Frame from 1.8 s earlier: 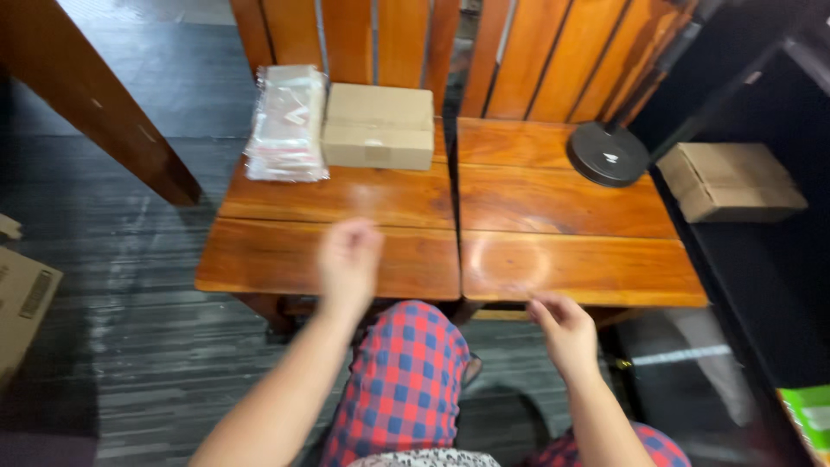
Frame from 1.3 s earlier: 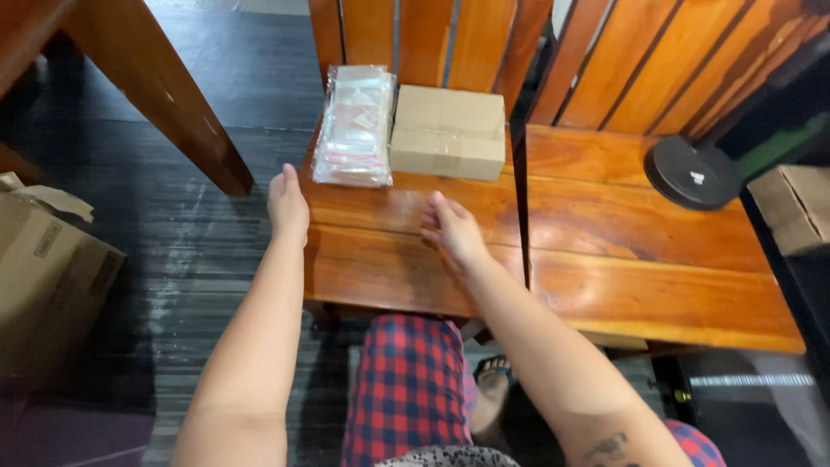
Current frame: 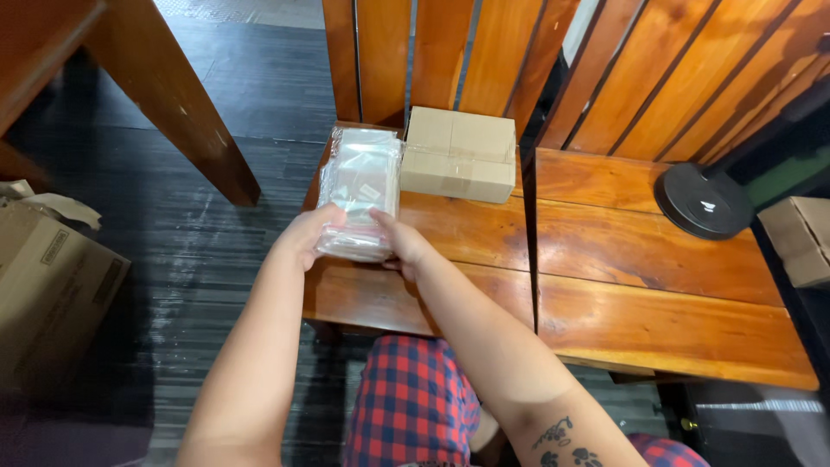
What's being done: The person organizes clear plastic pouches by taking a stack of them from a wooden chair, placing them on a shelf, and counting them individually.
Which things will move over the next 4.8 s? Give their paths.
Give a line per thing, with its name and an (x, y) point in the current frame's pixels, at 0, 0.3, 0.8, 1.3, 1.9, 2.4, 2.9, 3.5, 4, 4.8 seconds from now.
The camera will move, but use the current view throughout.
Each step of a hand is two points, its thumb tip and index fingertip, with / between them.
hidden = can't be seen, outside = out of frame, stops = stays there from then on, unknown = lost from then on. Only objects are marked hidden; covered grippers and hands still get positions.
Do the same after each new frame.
stack of clear plastic pouches: (359, 192) (358, 211) (472, 215) (732, 276) (746, 283) (759, 281) (754, 279) (754, 279) (749, 281) (743, 279)
left hand: (350, 217)/(339, 218) (344, 245)/(338, 242) (473, 276)/(442, 249) (722, 311)/(686, 293) (750, 310)/(714, 297) (753, 320)/(741, 272) (732, 320)/(724, 285) stops
right hand: (368, 203)/(382, 223) (365, 238)/(389, 249) (498, 270)/(498, 255) (769, 327)/(749, 325) (766, 312)/(757, 322) (763, 322)/(775, 306) (765, 324)/(773, 310) (774, 329)/(782, 313) (777, 329)/(784, 315) (745, 329)/(770, 311)

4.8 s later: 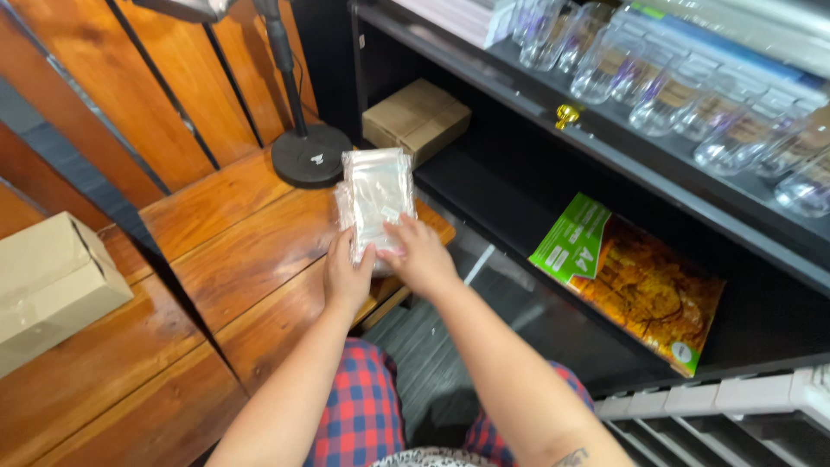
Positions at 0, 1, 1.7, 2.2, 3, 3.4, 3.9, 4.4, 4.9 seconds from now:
clear pouch pack with pink strip: hidden (381, 212) (381, 218) (385, 227) (793, 150) outside outside outside outside
left hand: (374, 247)/(353, 230) (360, 237)/(354, 244) (356, 236)/(356, 243) (370, 250)/(360, 239) (730, 167)/(749, 126) outside outside outside outside
right hand: (379, 252)/(385, 225) (409, 243)/(415, 234) (407, 243)/(407, 245) (411, 256)/(415, 250) (818, 203)/outside outside outside outside outside

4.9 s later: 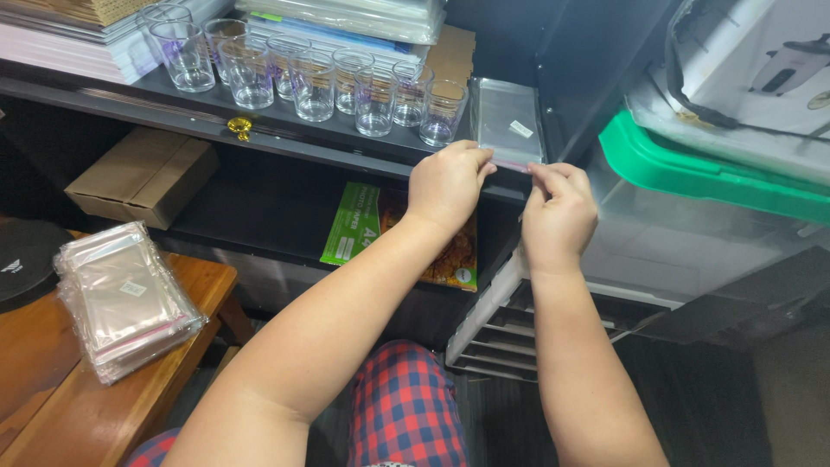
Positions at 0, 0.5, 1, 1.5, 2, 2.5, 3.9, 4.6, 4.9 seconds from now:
clear pouch pack with pink strip: hidden hidden hidden (109, 289) (110, 291) (107, 296) (103, 294) (83, 289) (86, 250)
left hand: (492, 164)/(490, 157) (494, 166)/(492, 152) (327, 243)/(325, 228) (77, 341)/(64, 336) (92, 341)/(90, 337) (87, 343)/(93, 344) (105, 339)/(80, 330) (88, 345)/(53, 328) (93, 336)/(58, 303)
right hand: (541, 176)/(532, 166) (531, 178)/(533, 165) (406, 208)/(402, 197) (219, 274)/(211, 268) (167, 312)/(175, 301) (161, 321)/(173, 320) (160, 319)/(170, 301) (155, 325)/(163, 301) (177, 310)/(187, 277)

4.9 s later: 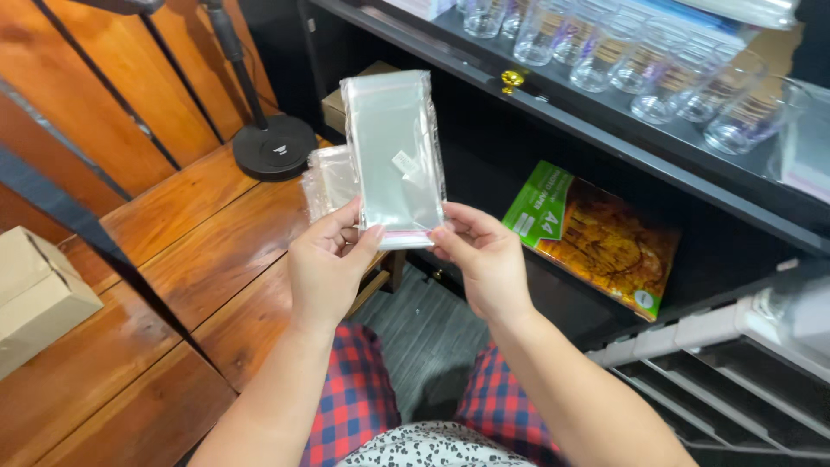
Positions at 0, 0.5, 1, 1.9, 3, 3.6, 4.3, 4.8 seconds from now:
clear pouch pack with pink strip: (394, 158) (690, 83) outside (807, 145) (790, 141) (772, 129) stops
left hand: (381, 228)/(361, 194) (679, 173)/(678, 97) outside outside/(829, 174) (818, 186)/(824, 169) (812, 194)/(813, 167) (405, 216)/(404, 209) (325, 239)/(314, 228)
right hand: (432, 231)/(442, 205) (757, 188)/(776, 149) outside outside outside outside (459, 234)/(456, 225) (377, 230)/(383, 220)

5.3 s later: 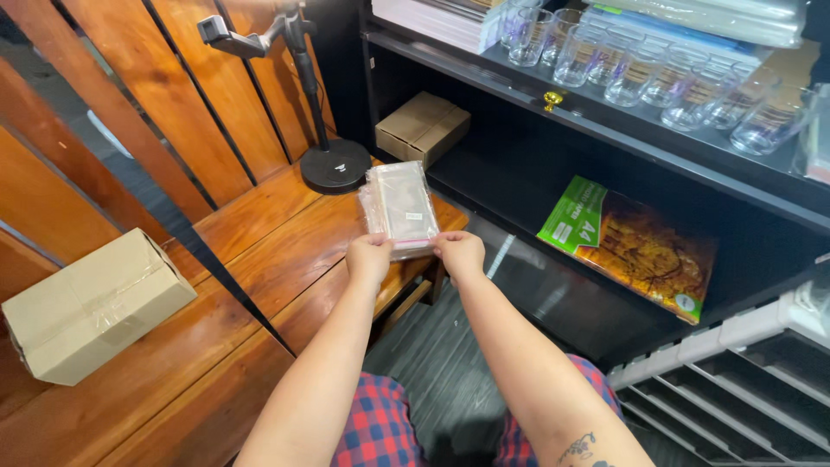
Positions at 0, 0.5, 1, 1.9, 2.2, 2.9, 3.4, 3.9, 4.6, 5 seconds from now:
clear pouch pack with pink strip: (405, 205) (405, 208) (411, 210) (418, 214) (437, 193) (614, 89) outside outside outside outside
left hand: (392, 242)/(384, 237) (398, 238)/(385, 236) (399, 246)/(384, 239) (414, 248)/(400, 235) (433, 235)/(413, 219) (591, 153)/(574, 117) outside outside outside outside
right hand: (435, 243)/(437, 238) (431, 237)/(436, 236) (436, 240)/(441, 236) (446, 244)/(450, 234) (465, 227)/(471, 215) (657, 151)/(667, 132) outside outside outside outside

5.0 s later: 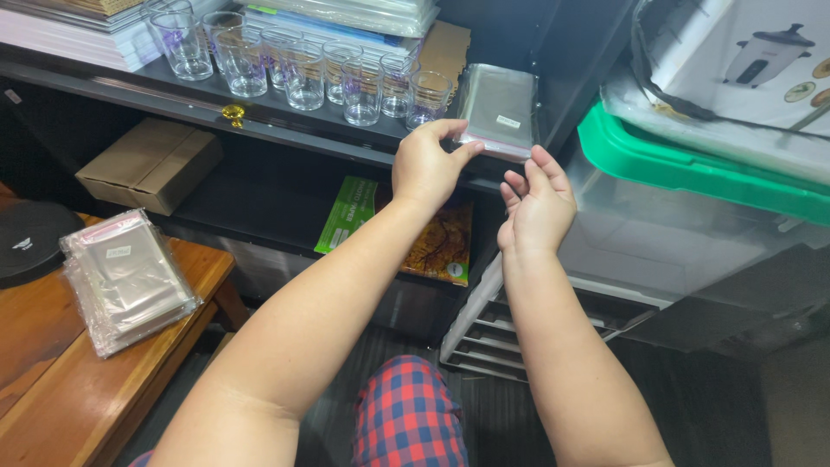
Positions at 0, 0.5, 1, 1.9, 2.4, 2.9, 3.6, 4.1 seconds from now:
left hand: (479, 143)/(464, 123) (478, 146)/(465, 126) (368, 216)/(363, 202) (104, 322)/(81, 315) (100, 326)/(97, 322) (87, 330)/(89, 323) (91, 325)/(76, 324) (99, 333)/(85, 323)
right hand: (532, 163)/(534, 151) (522, 170)/(530, 150) (396, 221)/(397, 213) (155, 293)/(171, 284) (141, 292)/(166, 289) (158, 291)/(169, 290) (150, 302)/(163, 295) (158, 304)/(167, 289)

